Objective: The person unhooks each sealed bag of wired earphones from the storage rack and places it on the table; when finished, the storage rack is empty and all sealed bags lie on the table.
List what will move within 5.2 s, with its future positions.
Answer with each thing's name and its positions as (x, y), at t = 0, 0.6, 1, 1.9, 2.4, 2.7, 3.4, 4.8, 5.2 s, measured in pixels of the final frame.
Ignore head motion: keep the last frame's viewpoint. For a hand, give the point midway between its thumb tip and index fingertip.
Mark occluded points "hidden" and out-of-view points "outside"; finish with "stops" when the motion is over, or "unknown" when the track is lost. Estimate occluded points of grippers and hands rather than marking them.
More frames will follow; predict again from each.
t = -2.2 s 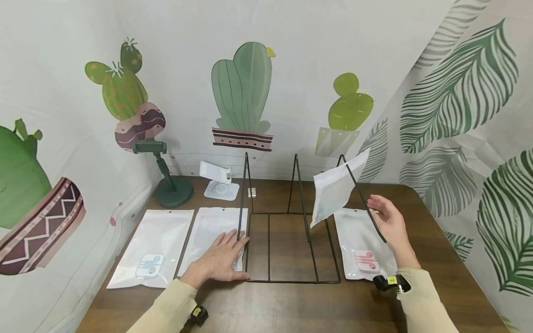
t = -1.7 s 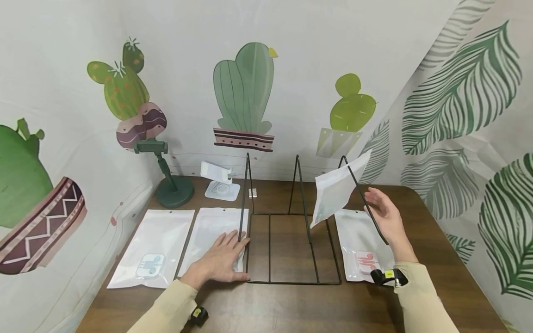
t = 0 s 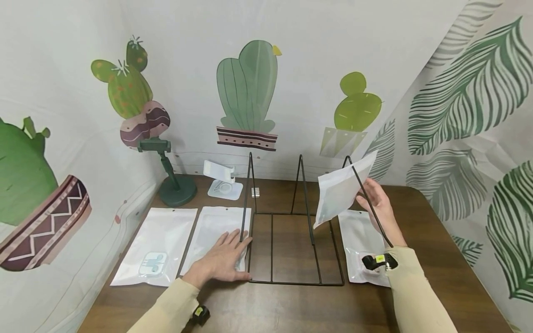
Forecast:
white sealed bag of earphones: (341, 191) (340, 190) (343, 190) (348, 192) (350, 195) (351, 198) (356, 208) (363, 219) (366, 224)
right hand: (362, 188) (360, 193) (362, 200) (369, 203) (372, 205) (373, 207) (377, 214) (384, 224) (386, 227)

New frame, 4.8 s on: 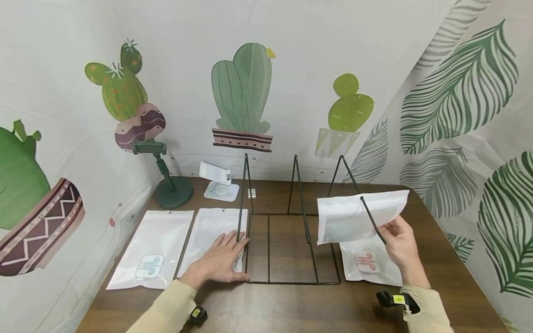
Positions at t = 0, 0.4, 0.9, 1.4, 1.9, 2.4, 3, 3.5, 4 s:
white sealed bag of earphones: (358, 217) (361, 222) (364, 227) (366, 230) (368, 233) (370, 237) (373, 242) (376, 246) (378, 249)
right hand: (378, 222) (380, 225) (381, 228) (383, 231) (385, 233) (386, 236) (390, 239) (391, 242) (393, 245)

